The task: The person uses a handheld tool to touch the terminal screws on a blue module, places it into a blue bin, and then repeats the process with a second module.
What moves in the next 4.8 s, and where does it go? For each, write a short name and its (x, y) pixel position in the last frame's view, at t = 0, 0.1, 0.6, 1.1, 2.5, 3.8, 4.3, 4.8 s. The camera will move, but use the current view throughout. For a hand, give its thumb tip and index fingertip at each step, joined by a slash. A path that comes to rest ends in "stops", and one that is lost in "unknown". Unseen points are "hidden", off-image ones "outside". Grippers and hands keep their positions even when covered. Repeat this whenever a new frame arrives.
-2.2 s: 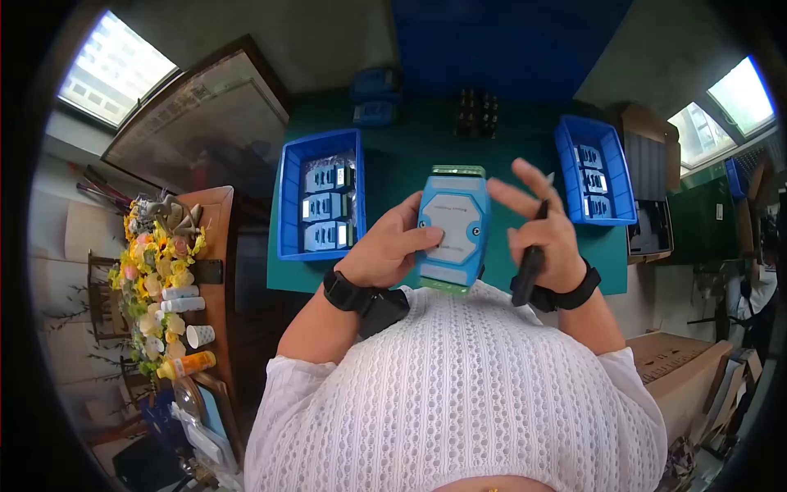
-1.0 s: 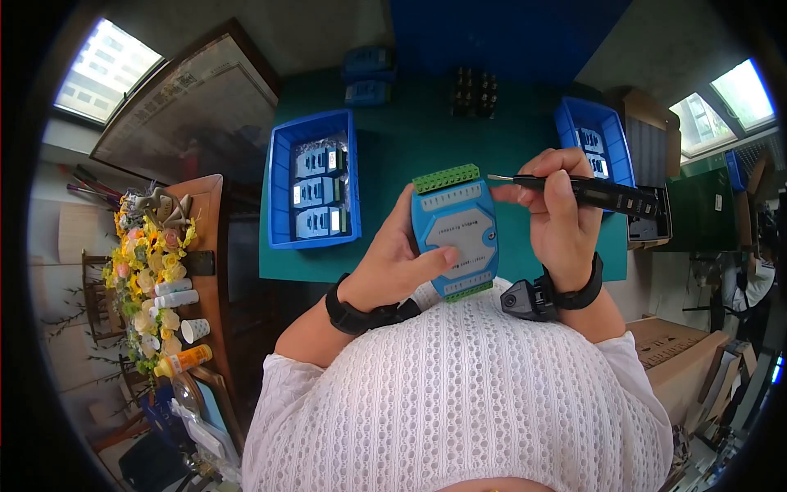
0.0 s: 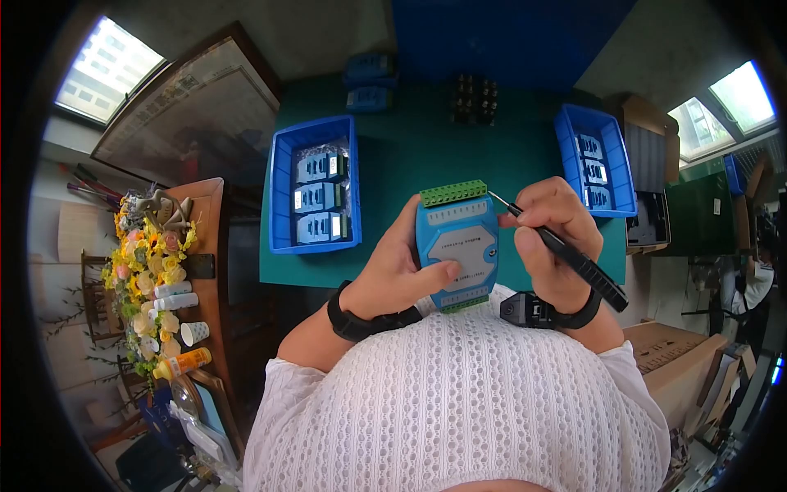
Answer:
black voltage tester pen: (562, 251) (559, 256) (545, 268) (552, 265) (564, 250) (543, 264) stops
right hand: (512, 232)/(523, 219) (507, 237)/(520, 225) (505, 242)/(509, 236) (505, 243)/(515, 231) (506, 234)/(517, 221) (494, 244)/(501, 234) (504, 244)/(497, 238) (502, 246)/(496, 240)

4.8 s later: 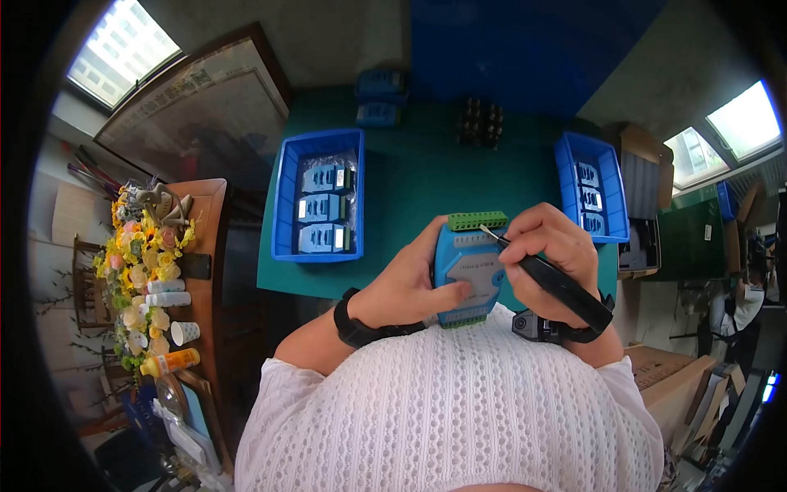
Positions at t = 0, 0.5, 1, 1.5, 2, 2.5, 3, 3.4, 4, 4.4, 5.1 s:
blue module with green terminal strips: (471, 269) (469, 271) (470, 272) (470, 272) (470, 272) (468, 271) (467, 270) (466, 270) (467, 270) (466, 270) (431, 207)
black voltage tester pen: (550, 277) (541, 284) (560, 242) (577, 226) (563, 241) (554, 256) (551, 252) (555, 249) (548, 249) (535, 262) (562, 208)
left hand: (469, 288)/(472, 220) (468, 293)/(469, 221) (471, 294)/(471, 224) (470, 295)/(469, 226) (469, 293)/(471, 223) (466, 291)/(468, 223) (466, 293)/(469, 222) (464, 292)/(467, 222) (464, 291)/(466, 224) (462, 291)/(465, 225) (421, 208)/(428, 179)
right hand: (514, 263)/(510, 257) (506, 271)/(501, 260) (517, 240)/(530, 224) (555, 216)/(536, 218) (509, 237)/(516, 224) (496, 246)/(507, 232) (494, 247)/(505, 235) (497, 245)/(506, 234) (494, 247)/(497, 235) (480, 256)/(486, 243) (549, 204)/(530, 195)

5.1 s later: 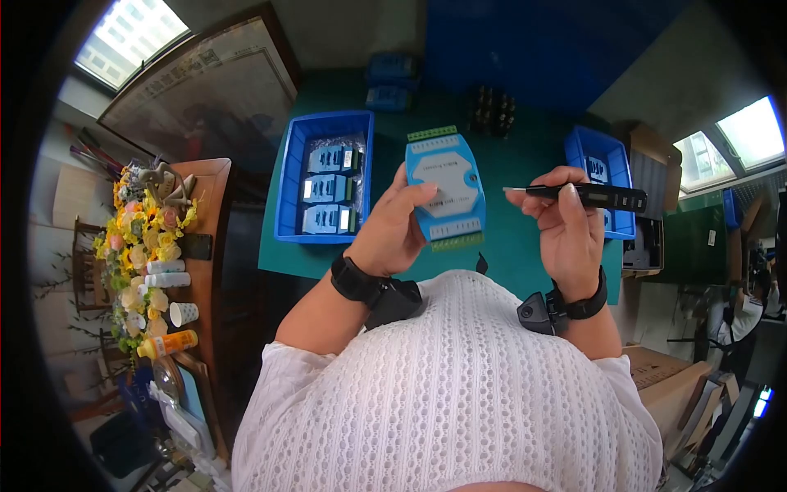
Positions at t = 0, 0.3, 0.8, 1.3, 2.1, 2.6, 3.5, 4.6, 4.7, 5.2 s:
blue module with green terminal strips: (445, 188) (439, 168) (442, 161) (444, 162) (443, 166) (444, 169) (445, 167) (451, 172) stops
black voltage tester pen: (580, 194) (581, 211) (589, 245) (591, 255) (590, 260) (585, 268) (577, 265) (576, 265) (574, 264) (570, 262)
left hand: (435, 188)/(442, 160) (438, 192)/(417, 136) (437, 190)/(419, 127) (443, 192)/(419, 123) (441, 197)/(420, 129) (444, 202)/(414, 127) (446, 199)/(417, 126) (450, 200)/(420, 128) stops
right hand: (567, 189)/(548, 180) (561, 207)/(541, 195) (543, 250)/(545, 222) (540, 258)/(543, 231) (536, 265)/(542, 234) (524, 268)/(535, 240) (512, 264)/(523, 237) (514, 266)/(526, 239) (514, 266)/(527, 239) (505, 255)/(516, 235)

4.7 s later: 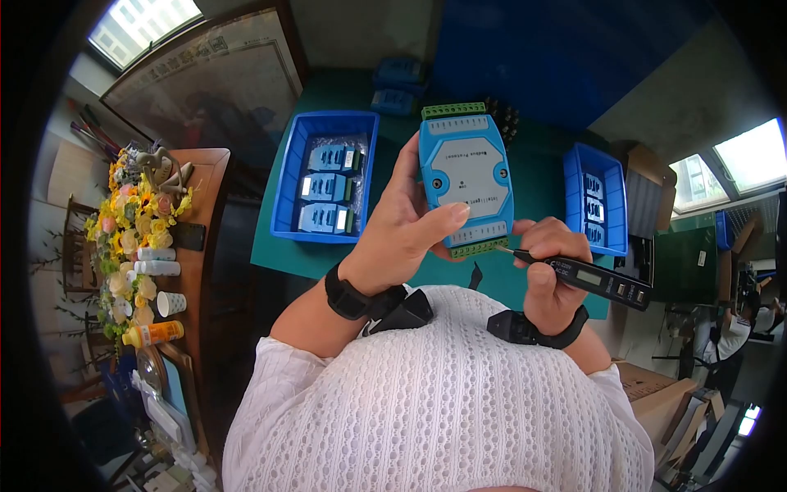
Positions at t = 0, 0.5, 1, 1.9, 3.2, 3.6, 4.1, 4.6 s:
black voltage tester pen: (579, 274) (575, 272) (571, 265) (568, 264) (562, 276) (545, 291) (542, 302) (535, 306)
left hand: (468, 205)/(438, 134) (469, 204)/(440, 129) (470, 201)/(448, 141) (474, 201)/(441, 124) stops
right hand: (523, 273)/(535, 248) (514, 262)/(525, 244) (517, 263)/(524, 245) (527, 269)/(527, 245) (504, 274)/(512, 255) (486, 273)/(500, 267) (497, 279)/(502, 279) (492, 279)/(495, 282)

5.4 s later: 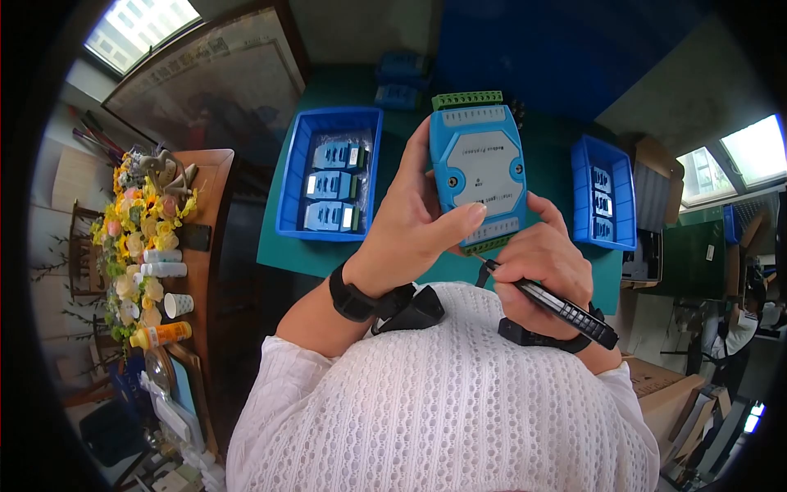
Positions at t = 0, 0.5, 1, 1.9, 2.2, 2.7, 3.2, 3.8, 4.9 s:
blue module with green terminal strips: (477, 172) (487, 188) (526, 190) (490, 216) (492, 211) (493, 214) stops
black voltage tester pen: (551, 300) (594, 242) (586, 226) (623, 243) (646, 250) (639, 261) (638, 270) (637, 272) (627, 269)
left hand: (486, 209)/(445, 117) (472, 186)/(486, 168) (481, 221)/(471, 198) (491, 248)/(497, 193) (489, 244)/(495, 196) (486, 244)/(495, 201) (489, 247)/(504, 205) (491, 245)/(506, 206) (487, 239)/(502, 202)
right hand: (492, 275)/(502, 278) (551, 234)/(569, 214) (540, 209)/(573, 201) (610, 225)/(590, 202) (653, 254)/(608, 228) (615, 252)/(604, 233) (606, 262)/(604, 241) (609, 265)/(597, 243) (587, 265)/(586, 248)

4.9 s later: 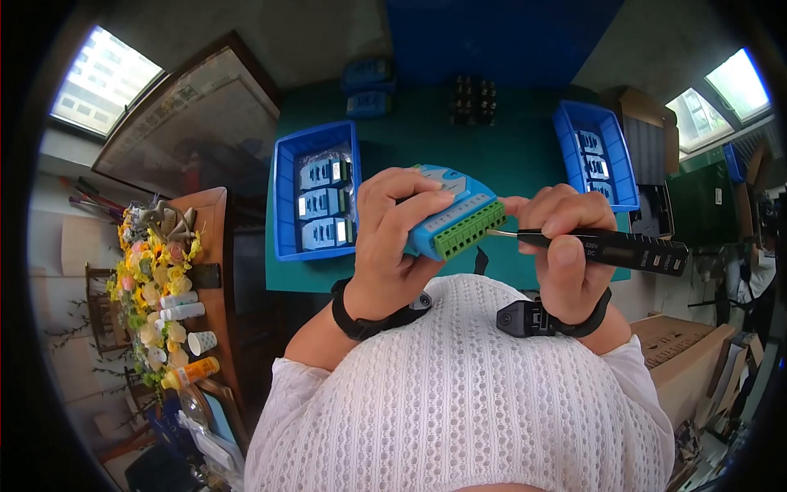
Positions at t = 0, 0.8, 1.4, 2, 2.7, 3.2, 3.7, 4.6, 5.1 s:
blue module with green terminal strips: (453, 210) (454, 209) (455, 207) (455, 206) (455, 206) (442, 207) (467, 201) (507, 158) (610, 109)
black voltage tester pen: (595, 246) (588, 251) (583, 247) (575, 249) (564, 259) (563, 216) (536, 200) (528, 177) (624, 124)
right hand: (544, 249)/(542, 229) (530, 255)/(533, 234) (528, 251)/(533, 233) (521, 258)/(527, 233) (508, 267)/(517, 245) (528, 189)/(518, 174) (507, 194)/(508, 185) (516, 191)/(533, 156) (610, 102)/(622, 114)

